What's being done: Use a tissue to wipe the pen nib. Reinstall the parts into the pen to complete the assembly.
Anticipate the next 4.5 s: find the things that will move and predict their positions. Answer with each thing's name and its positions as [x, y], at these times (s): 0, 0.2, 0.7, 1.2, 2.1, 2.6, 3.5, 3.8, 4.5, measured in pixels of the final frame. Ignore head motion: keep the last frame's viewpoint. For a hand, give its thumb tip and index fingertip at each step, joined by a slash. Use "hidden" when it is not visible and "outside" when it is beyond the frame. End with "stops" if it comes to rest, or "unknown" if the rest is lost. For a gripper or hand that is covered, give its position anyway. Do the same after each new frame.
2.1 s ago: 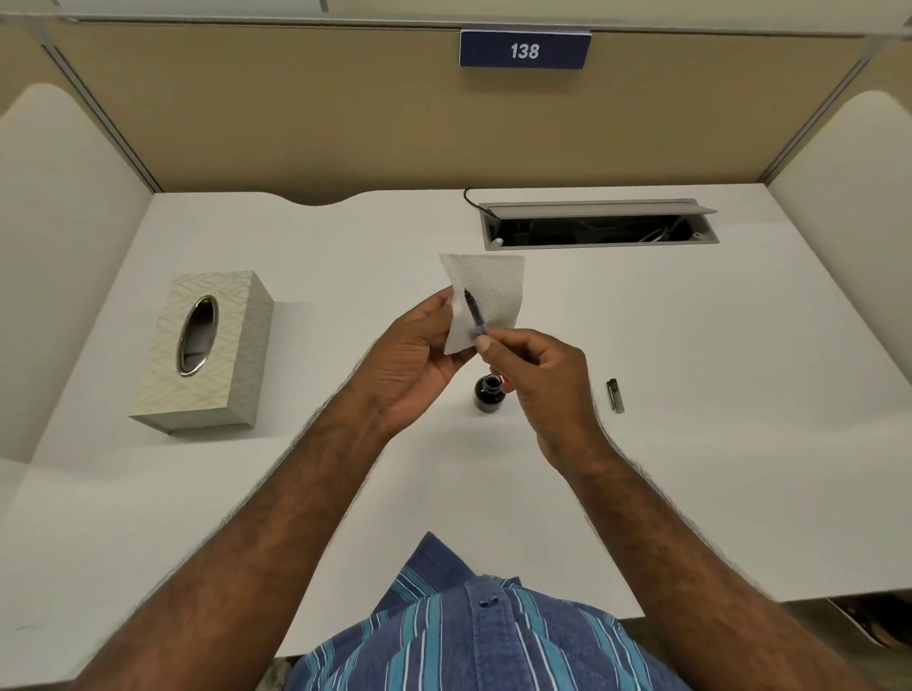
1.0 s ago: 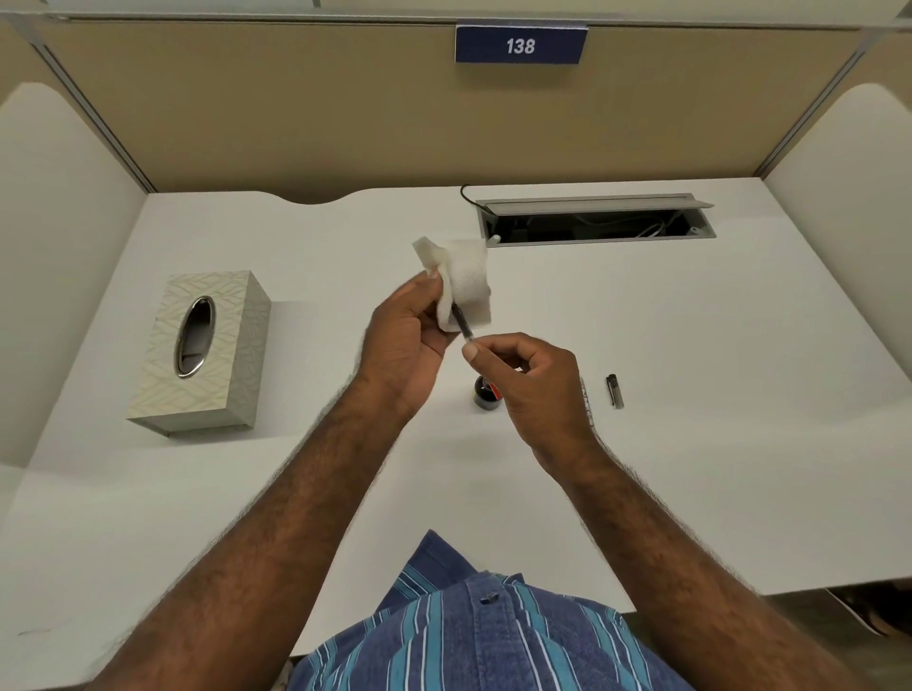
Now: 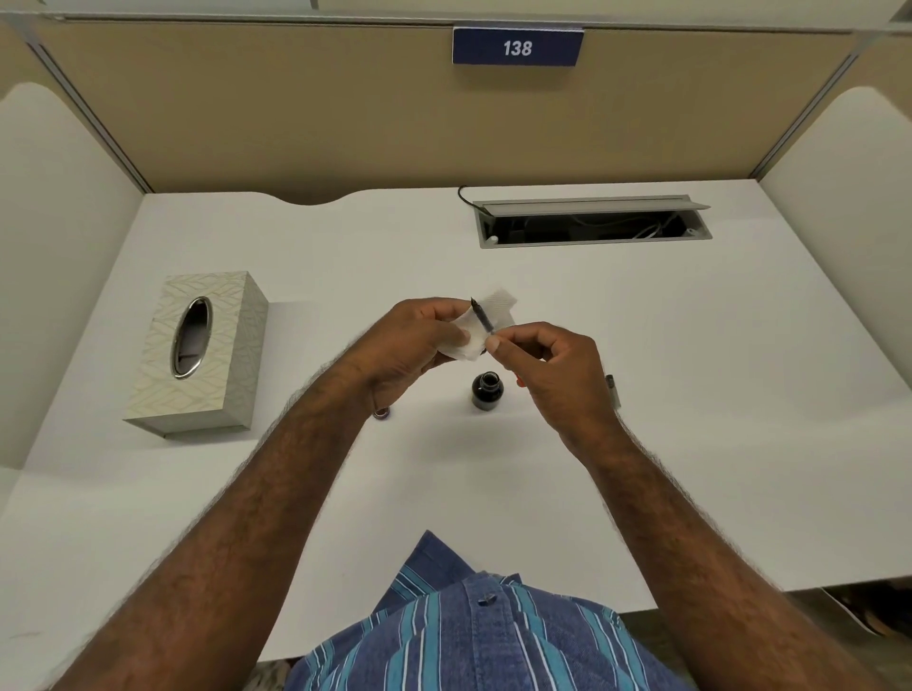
white tissue: [476, 326] [479, 320] [489, 298] [497, 307] [486, 306] [466, 332] [500, 367] [513, 380] [506, 371]
black pen nib section with red-tipped converter: [487, 325] [493, 323] [506, 368] [493, 378] [491, 352] [526, 340] [559, 346] [551, 347] [542, 340]
left hand: [459, 344]/[488, 325] [448, 334]/[477, 300] [464, 317]/[478, 295] [481, 305]/[498, 305] [467, 302]/[480, 296] [447, 336]/[476, 308] [565, 347]/[560, 356] [559, 340]/[552, 351] [544, 333]/[539, 342]
right hand: [496, 341]/[498, 343] [501, 339]/[503, 341] [492, 340]/[495, 342] [487, 348]/[489, 349] [499, 364]/[500, 371] [531, 356]/[530, 363] [574, 370]/[571, 376] [598, 379]/[599, 386] [585, 401]/[580, 402]

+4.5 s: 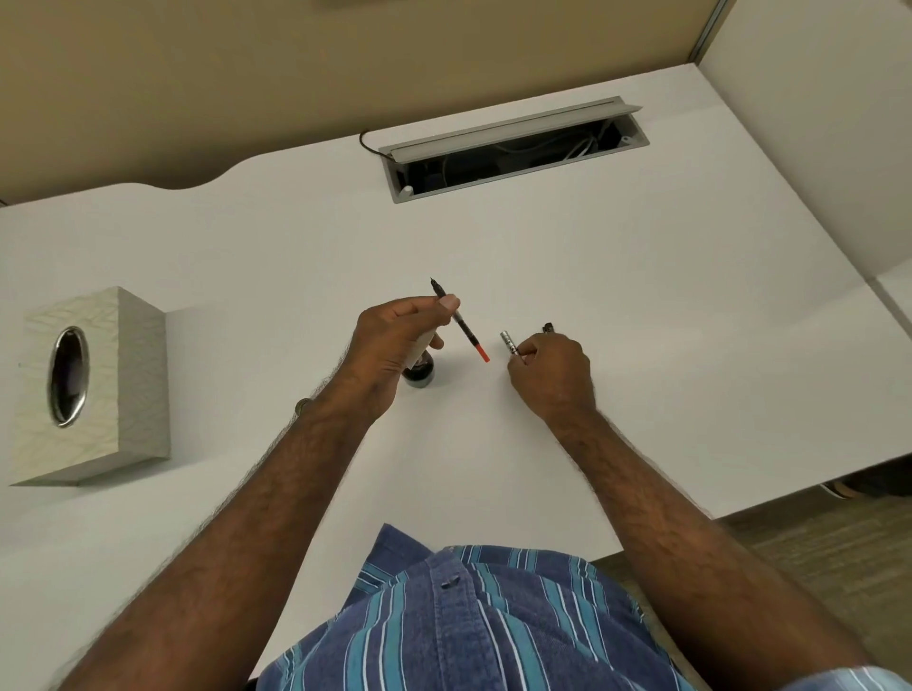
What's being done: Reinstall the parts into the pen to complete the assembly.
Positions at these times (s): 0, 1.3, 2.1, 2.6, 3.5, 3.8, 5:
silver patterned pen barrel: [513, 349] [487, 353] [487, 344] [484, 346] [475, 354] stops
left hand: [450, 302]/[451, 311] [459, 311]/[456, 322] [464, 310]/[462, 320] [463, 313]/[462, 322] stops
right hand: [521, 359]/[517, 360] [495, 364]/[495, 359] [495, 349]/[491, 354] [490, 351]/[490, 351] [486, 356]/[476, 364] [483, 361]/[474, 367] [475, 356]/[477, 352]

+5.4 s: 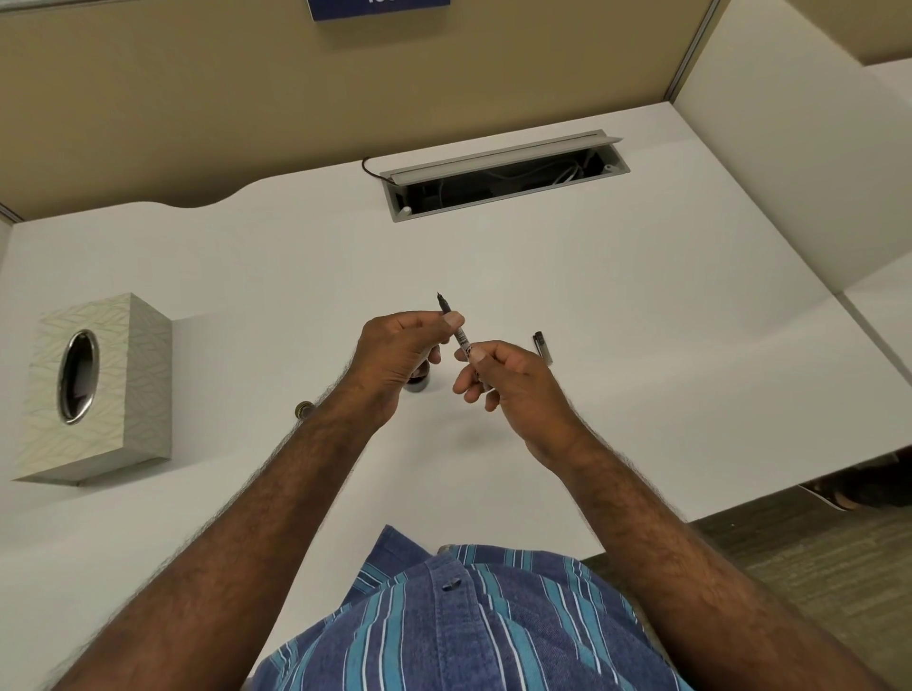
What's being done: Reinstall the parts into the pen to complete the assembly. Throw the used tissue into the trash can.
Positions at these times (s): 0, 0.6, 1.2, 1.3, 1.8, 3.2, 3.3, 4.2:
white tissue: hidden hidden [424, 399] hidden hidden [275, 571] [234, 628] outside
black pen nib section with red-tipped converter: [450, 316] [462, 326] [490, 339] [489, 342] [482, 342] [468, 376] [468, 376] hidden
silver patterned pen barrel: [469, 352] [480, 378] [498, 357] [497, 359] [492, 358] [486, 405] [486, 405] hidden
left hand: [456, 317]/[456, 329] [468, 329]/[466, 342] [444, 356]/[453, 374] [441, 366]/[449, 381] [425, 378]/[433, 386] [257, 603]/[252, 532] [224, 645]/[212, 572] outside
right hand: [480, 351]/[460, 361] [476, 360]/[475, 359] [503, 364]/[509, 383] [502, 365]/[509, 387] [496, 361]/[502, 380] [284, 591]/[271, 553] [251, 627]/[242, 602] outside

